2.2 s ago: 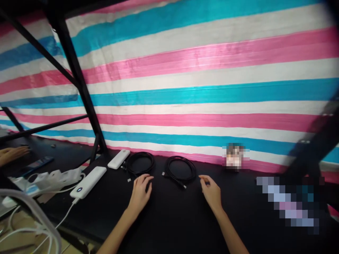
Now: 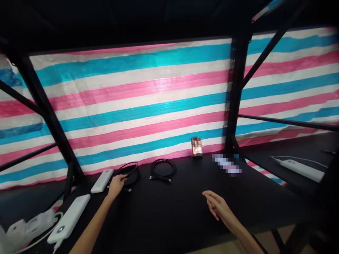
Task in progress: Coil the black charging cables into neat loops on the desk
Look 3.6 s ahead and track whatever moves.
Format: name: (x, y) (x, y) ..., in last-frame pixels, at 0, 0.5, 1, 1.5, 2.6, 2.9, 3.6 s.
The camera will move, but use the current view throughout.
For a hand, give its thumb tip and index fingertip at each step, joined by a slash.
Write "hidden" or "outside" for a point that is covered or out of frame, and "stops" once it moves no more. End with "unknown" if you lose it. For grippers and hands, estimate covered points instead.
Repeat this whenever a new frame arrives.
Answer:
black charging cable: (126, 171) (122, 160) (149, 207) (120, 218) (143, 222) (162, 223) (172, 228)
left hand: (129, 176)/(126, 174) (115, 172)/(114, 169) (143, 230)/(142, 223) (93, 240)/(105, 232) outside (127, 225)/(120, 208) (135, 223)/(137, 229)
right hand: (203, 194)/(201, 195) (200, 195)/(198, 195) (155, 252)/(159, 210) (137, 224)/(134, 239) (148, 237)/(149, 219) (169, 251)/(160, 231) (205, 206)/(197, 206)

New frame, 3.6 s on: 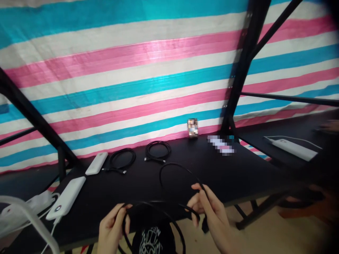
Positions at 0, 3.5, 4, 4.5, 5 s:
black charging cable: (164, 206) (170, 210) (161, 219) (150, 231) (152, 179)
left hand: (127, 205)/(131, 207) (147, 213)/(150, 215) unknown
right hand: (198, 189)/(189, 188) (192, 199)/(184, 199) (181, 207)/(176, 190) (161, 213)/(159, 209) (157, 182)/(158, 191)

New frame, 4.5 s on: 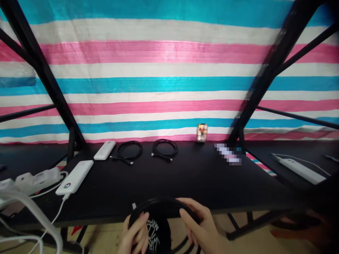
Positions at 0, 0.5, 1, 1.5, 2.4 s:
black charging cable: (164, 219) (164, 173) (167, 147) stops
left hand: (144, 210)/(140, 217) (160, 173)/(160, 187) (164, 149)/(164, 154) (160, 154)/(157, 150) (148, 148)/(146, 148)
right hand: (178, 205)/(172, 201) (167, 177)/(167, 186) (173, 148)/(171, 149) (172, 149)/(173, 150) (186, 149)/(183, 148)

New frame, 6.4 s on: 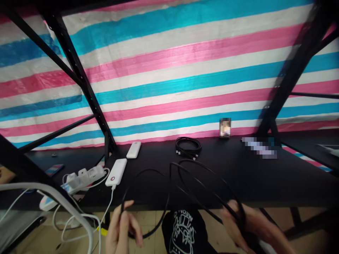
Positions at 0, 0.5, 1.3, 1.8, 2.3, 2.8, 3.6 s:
black charging cable: (180, 194) (166, 196) (182, 188) (198, 200) (193, 194) (183, 191) (228, 152)
left hand: (127, 208)/(132, 200) (167, 223)/(173, 203) (155, 202)/(153, 198) (142, 197)/(147, 191) (127, 198)/(151, 205) (163, 205)/(176, 197) (152, 155)/(157, 166)
right hand: (244, 208)/(219, 205) (175, 213)/(165, 202) (274, 187)/(253, 187) outside/(330, 198) (311, 194)/(293, 193) (194, 190)/(191, 202) (263, 150)/(257, 145)

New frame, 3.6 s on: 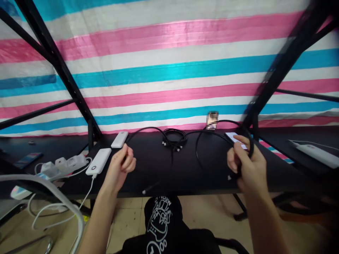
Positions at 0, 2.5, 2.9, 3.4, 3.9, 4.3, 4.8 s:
black charging cable: (201, 145) (175, 154) (171, 160) (192, 159) (207, 148) (194, 165) (204, 172)
left hand: (127, 146)/(131, 157) (173, 206)/(179, 181) (137, 168)/(144, 156) (110, 178)/(129, 195) (104, 160)/(117, 167) (181, 155)/(194, 153) (210, 158)/(205, 162)
right hand: (234, 144)/(231, 139) (181, 156)/(184, 132) (177, 178)/(173, 152) (227, 157)/(218, 155) (290, 162)/(273, 164) (187, 176)/(181, 177) (215, 184)/(198, 183)

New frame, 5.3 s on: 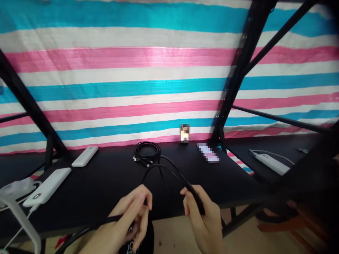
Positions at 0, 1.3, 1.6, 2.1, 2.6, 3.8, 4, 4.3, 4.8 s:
black charging cable: (165, 187) (108, 221) (111, 206) (147, 191) (146, 190) (160, 227) (161, 202) (155, 190) (167, 201)
left hand: (148, 195)/(152, 209) (118, 159)/(117, 156) (108, 159)/(102, 156) (109, 249)/(123, 230) (116, 213)/(138, 215) (146, 206)/(139, 183) (140, 187)/(140, 197) (130, 183)/(131, 196) (159, 190)/(150, 209)
right hand: (187, 190)/(181, 196) (105, 246)/(123, 205) (112, 217)/(114, 220) (143, 197)/(137, 195) unknown

